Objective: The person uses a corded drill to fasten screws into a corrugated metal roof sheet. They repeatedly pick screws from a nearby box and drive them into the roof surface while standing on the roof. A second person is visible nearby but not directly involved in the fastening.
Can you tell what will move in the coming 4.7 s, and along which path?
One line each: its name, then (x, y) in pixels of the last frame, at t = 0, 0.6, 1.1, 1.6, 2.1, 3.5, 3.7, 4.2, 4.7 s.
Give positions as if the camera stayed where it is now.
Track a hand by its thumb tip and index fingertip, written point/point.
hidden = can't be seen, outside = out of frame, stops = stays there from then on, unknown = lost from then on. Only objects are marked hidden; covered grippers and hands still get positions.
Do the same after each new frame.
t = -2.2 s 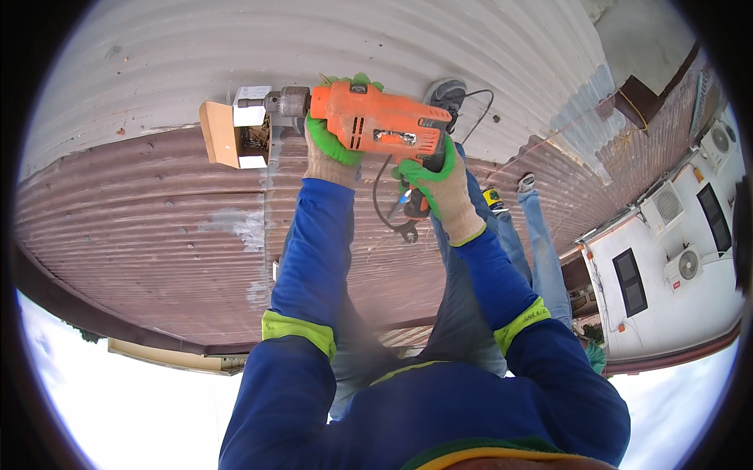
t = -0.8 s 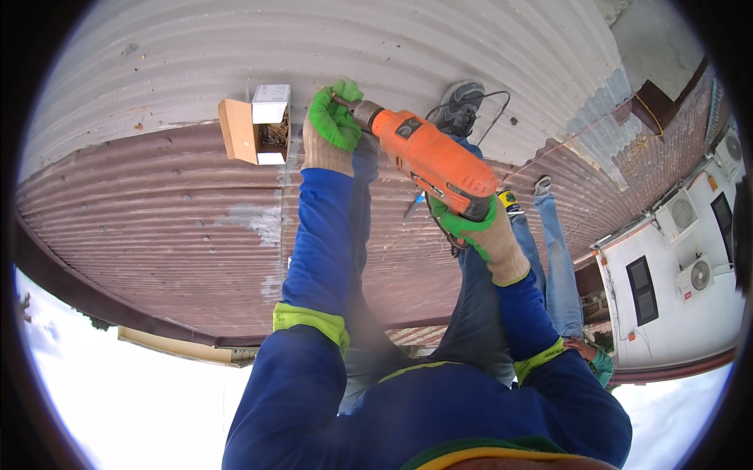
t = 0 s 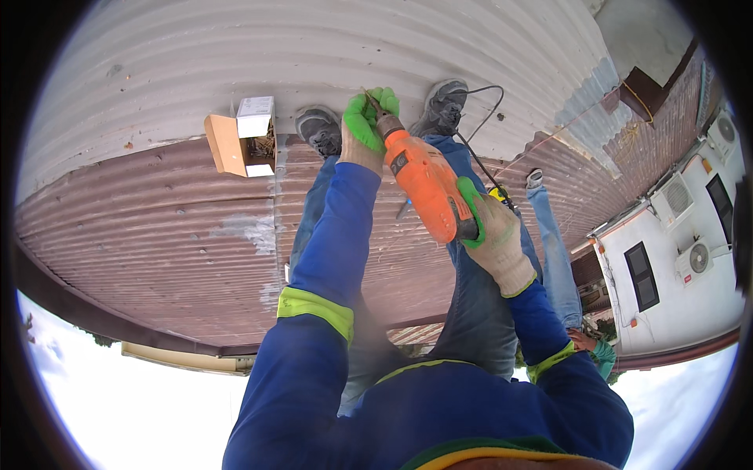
orange corded drill: (424, 180) (420, 151) (413, 133) (411, 130) (402, 128) stops
metal socket driver bit: (375, 105) (392, 91) (389, 86) (386, 81) (384, 76) stops
roofing screw: (366, 93) hidden hidden hidden (382, 69) stops
left hand: (360, 94)/(372, 92) (381, 82)/(391, 87) (379, 75)/(385, 80) (378, 74)/(386, 79) (363, 81)/(379, 91) (399, 92)/(409, 102) stops
right hand: (461, 227)/(461, 183) (453, 196)/(450, 152) (446, 177)/(442, 135) (444, 175)/(441, 133) (438, 174)/(435, 128) (417, 168)/(431, 120) stops

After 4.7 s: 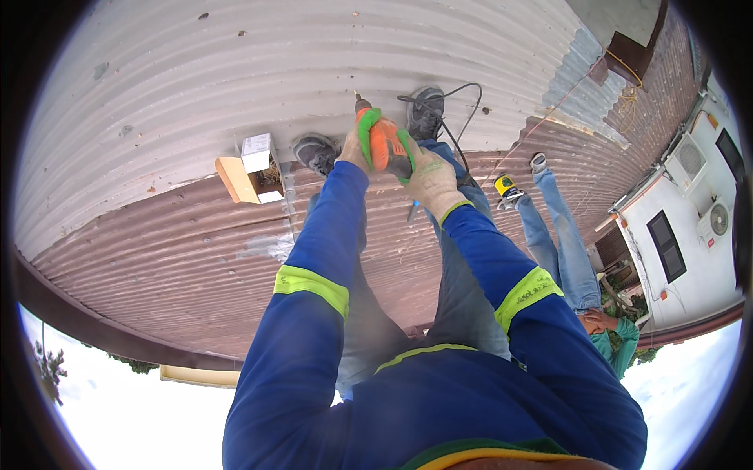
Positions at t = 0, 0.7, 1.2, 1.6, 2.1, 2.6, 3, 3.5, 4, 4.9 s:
right hand: (400, 177)/(403, 132) (402, 170)/(407, 128) (402, 168)/(407, 126) (403, 168)/(407, 126) (404, 166)/(407, 124) (405, 165)/(407, 124) (405, 162)/(406, 121) (406, 164)/(405, 121) (404, 160)/(408, 117) (413, 177)/(415, 134)

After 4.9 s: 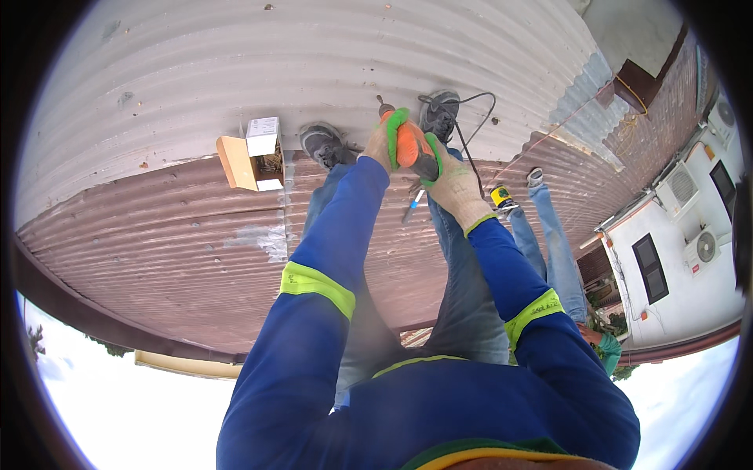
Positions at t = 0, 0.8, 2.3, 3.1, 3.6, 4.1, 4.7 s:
orange corded drill: (407, 142) (493, 160) (586, 324) (456, 177) (295, 177) (345, 168) (353, 171)
left hand: (403, 110)/(410, 119) (381, 138)/(378, 141) (272, 87)/(241, 64) (324, 166)/(368, 112) (236, 148)/(277, 131) (361, 180)/(367, 156) (364, 189)/(376, 157)
right hand: (425, 179)/(431, 136) (501, 196)/(500, 181) (547, 322)/(561, 302) (445, 221)/(427, 185) (428, 101)/(436, 94) (422, 93)/(428, 92) (423, 98)/(424, 92)

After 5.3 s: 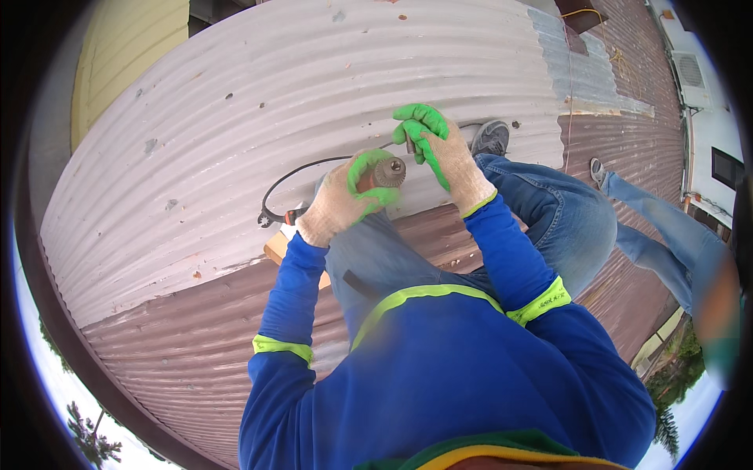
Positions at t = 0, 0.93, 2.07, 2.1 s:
orange corded drill: (372, 181) (387, 193) (372, 178) (370, 177)
metal socket driver bit: (409, 143) (450, 140) (408, 160) (403, 161)
left hand: (389, 197)/(384, 162) (396, 190)/(393, 161) (401, 188)/(377, 154) (397, 186)/(373, 151)
right hand: (408, 131)/(393, 115) (431, 146)/(415, 127) (402, 156)/(387, 152) (391, 161)/(378, 158)

